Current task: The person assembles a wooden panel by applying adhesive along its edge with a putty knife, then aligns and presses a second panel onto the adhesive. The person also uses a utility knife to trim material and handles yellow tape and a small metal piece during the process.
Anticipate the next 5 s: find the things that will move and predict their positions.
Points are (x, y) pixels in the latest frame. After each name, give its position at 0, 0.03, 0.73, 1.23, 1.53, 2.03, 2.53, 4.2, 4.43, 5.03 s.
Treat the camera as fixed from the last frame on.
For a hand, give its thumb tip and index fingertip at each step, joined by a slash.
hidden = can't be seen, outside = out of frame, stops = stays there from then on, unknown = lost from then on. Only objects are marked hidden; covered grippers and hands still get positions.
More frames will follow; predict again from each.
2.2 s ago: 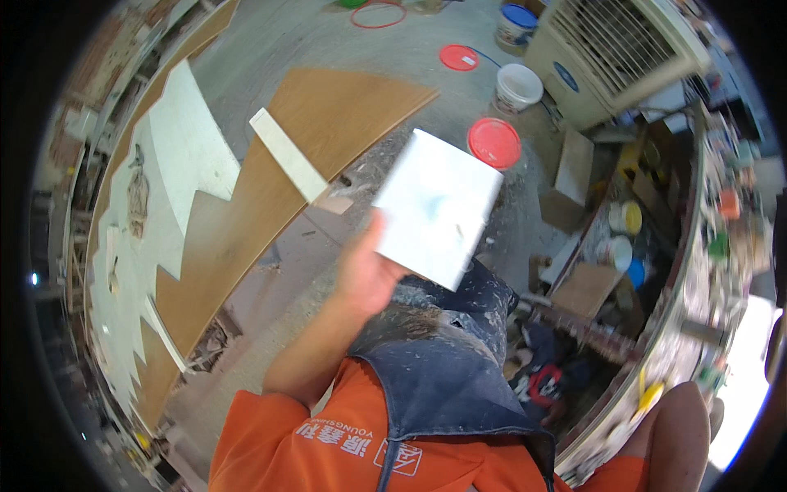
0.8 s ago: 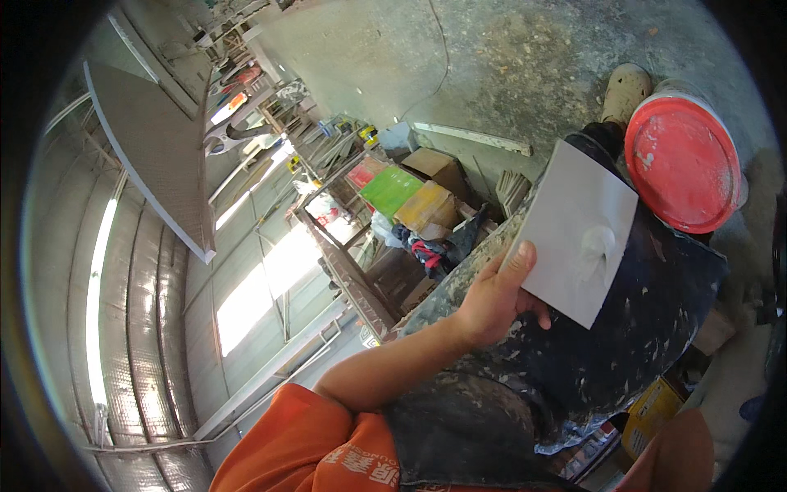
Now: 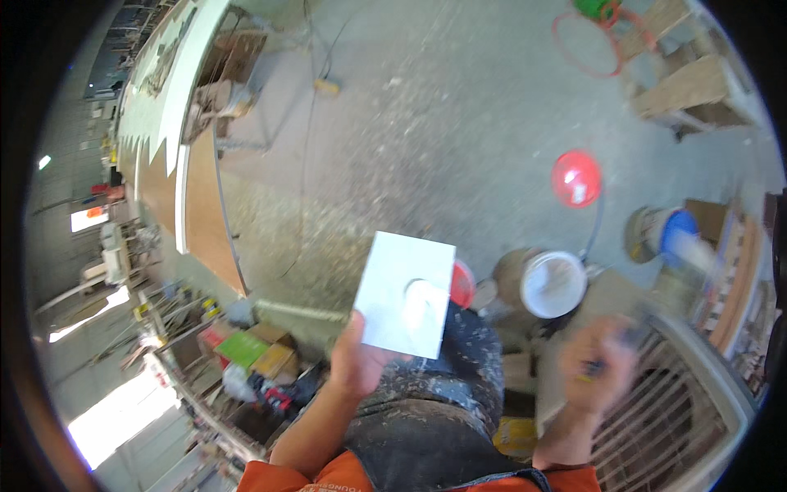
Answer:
pale rectangular adhesive mixing board: (405, 294) (400, 287) outside hidden hidden hidden hidden (157, 5) (152, 21) (140, 55)
blue-handled putty knife: (639, 320) (611, 310) outside hidden hidden hidden hidden outside outside (144, 37)
left hand: (350, 310)/(384, 298) (342, 307)/(379, 291) outside unknown
right hand: (609, 335)/(598, 330) (593, 327)/(582, 323) outside unknown

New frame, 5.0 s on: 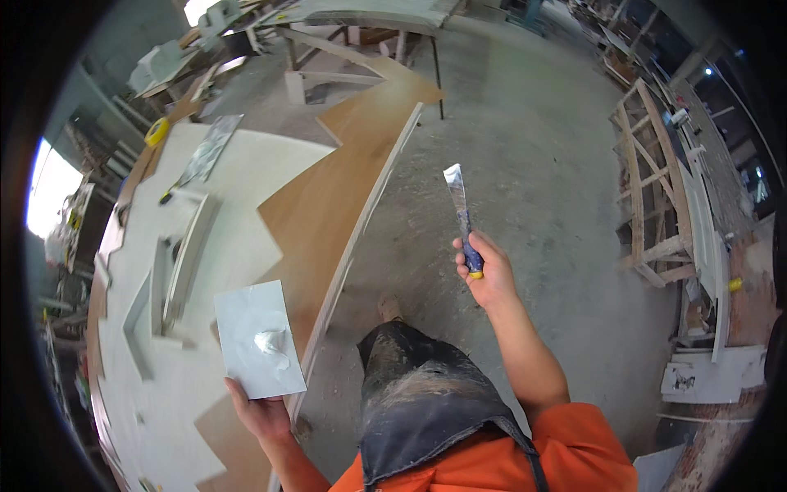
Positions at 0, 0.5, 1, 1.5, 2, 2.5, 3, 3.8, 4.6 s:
pale rectangular adhesive mixing board: (259, 339) (286, 249) (292, 243) (303, 228) (315, 212) (298, 215) (287, 236) (299, 243) (253, 320)
blue-handled putty knife: (464, 220) (439, 150) (430, 148) (429, 159) (401, 200) (422, 198) (413, 204) (414, 225) (397, 281)
left hand: (222, 379)/(236, 354) (239, 262)/(261, 259) (246, 253)/(267, 253) unknown
right hand: (474, 235)/(464, 230) (441, 156)/(439, 155) (430, 154)/(431, 154) (428, 168)/(432, 167) (427, 203)/(415, 190) (439, 204)/(433, 201) (414, 212)/(412, 210) (418, 245)/(416, 234) (406, 297)/(400, 286)

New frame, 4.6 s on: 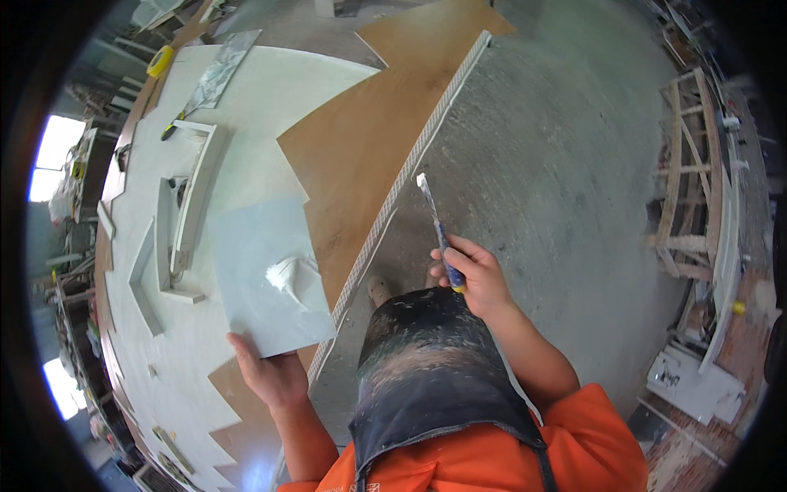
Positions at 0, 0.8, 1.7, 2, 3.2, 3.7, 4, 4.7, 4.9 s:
pale rectangular adhesive mixing board: (271, 277) (258, 309) (248, 373) (242, 379) (234, 397) (237, 413) (245, 430) (257, 467) (242, 464)
blue-handled putty knife: (439, 231) (411, 249) (391, 342) (384, 319) (340, 392) (330, 389) (337, 390) (315, 486) (320, 471)
left hand: (226, 337)/(241, 304) (212, 352)/(231, 326) (221, 419)/(227, 390) (211, 419)/(221, 395) (205, 430)/(216, 408) (211, 445)/(219, 426) (223, 462)/(227, 443) (239, 491)/(243, 471) (230, 490)/(231, 471)
right hand: (449, 252)/(441, 236) (406, 265)/(414, 250) (406, 362)/(399, 342) (385, 337)/(386, 319) (340, 408)/(339, 395) (326, 403)/(331, 392) (336, 403)/(341, 393) outside/(323, 488) (337, 481)/(328, 471)

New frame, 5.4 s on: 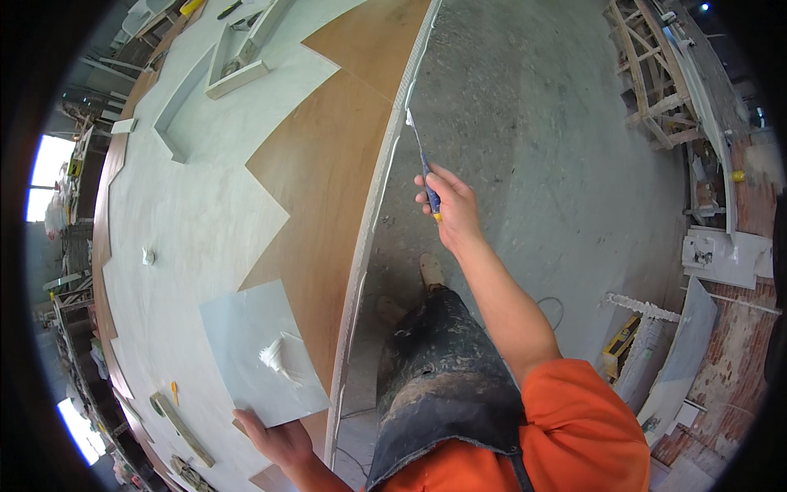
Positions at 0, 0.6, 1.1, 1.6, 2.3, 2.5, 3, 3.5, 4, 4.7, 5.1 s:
pale rectangular adhesive mixing board: (262, 353) (264, 356) (264, 367) (264, 378) (292, 396) (299, 422) (285, 470) (259, 467) (269, 467) (270, 484) outside
blue-handled putty knife: (425, 165) (413, 184) (401, 277) (380, 280) (385, 401) (377, 424) (359, 480) (382, 417) (370, 365) (384, 407) (361, 430)
right hand: (431, 176)/(424, 165) (413, 203)/(416, 189) (410, 296)/(399, 279) (380, 301)/(380, 279) (418, 411)/(398, 391) (409, 430)/(389, 422) (393, 484)/(371, 478) (397, 431)/(387, 410) (373, 382)/(372, 361) (388, 421)/(385, 400) (364, 442)/(363, 424)

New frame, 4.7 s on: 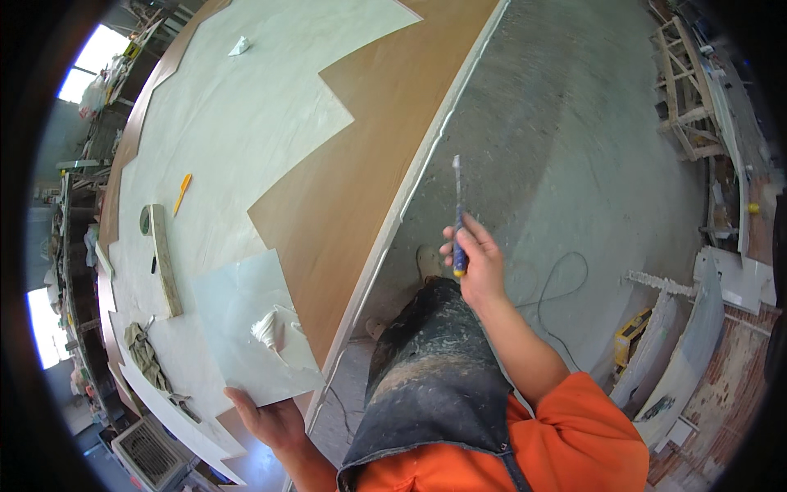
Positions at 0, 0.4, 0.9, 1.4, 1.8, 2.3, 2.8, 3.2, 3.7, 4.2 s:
pale rectangular adhesive mixing board: (255, 328) (250, 364) (258, 381) (258, 425) (242, 438) (252, 445) (246, 446) (246, 449) (249, 452) (256, 467)
blue-handled putty knife: (459, 216) (413, 264) (397, 279) (321, 451) (367, 426) (373, 337) (383, 351) (353, 403) (344, 387) outside
left hand: (223, 392)/(233, 357) (220, 416)/(229, 385) (231, 435)/(239, 403) (244, 463)/(245, 434) (234, 473)/(234, 449) (236, 483)/(239, 458) (232, 483)/(234, 459) (228, 480)/(232, 459) (231, 483)/(234, 462) (237, 488)/(241, 469)
right hand: (462, 232)/(458, 214) (414, 280)/(415, 259) (395, 295)/(398, 276) (349, 464)/(333, 450) (382, 443)/(376, 423) (374, 352)/(376, 332) (382, 364)/(388, 347) (356, 416)/(354, 397) (342, 400)/(346, 383) outside

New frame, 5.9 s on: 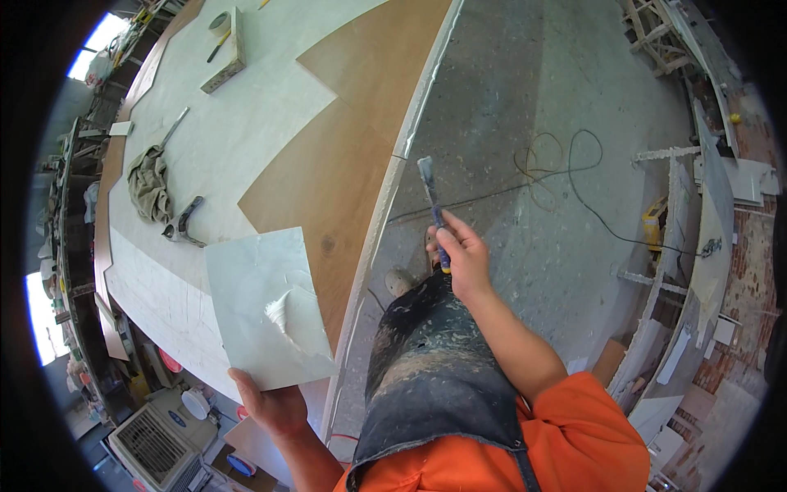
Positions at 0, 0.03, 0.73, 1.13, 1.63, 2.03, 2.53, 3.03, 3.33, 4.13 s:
pale rectangular adhesive mixing board: (268, 309) (268, 309) (264, 323) (285, 327) (297, 399) (266, 424) (255, 421) (254, 419) (255, 418) (261, 430)
blue-handled putty knife: (435, 213) (432, 216) (408, 230) (418, 289) (424, 396) (408, 308) (394, 294) (411, 309) (382, 387) (377, 390)
left hand: (228, 372)/(239, 335) (228, 372)/(239, 336) (225, 383)/(231, 348) (246, 388)/(258, 348) (282, 456)/(278, 419) (257, 476)/(254, 445) (241, 466)/(242, 441) (238, 463)/(240, 438) (237, 458)/(240, 435) (243, 466)/(247, 444)
right hand: (439, 232)/(437, 213) (437, 236)/(434, 216) (407, 249)/(409, 228) (437, 318)/(427, 290) (455, 396)/(437, 385) (418, 322)/(407, 305) (394, 309)/(393, 290) (410, 326)/(416, 306) (386, 398)/(380, 379) (377, 402)/(377, 385)

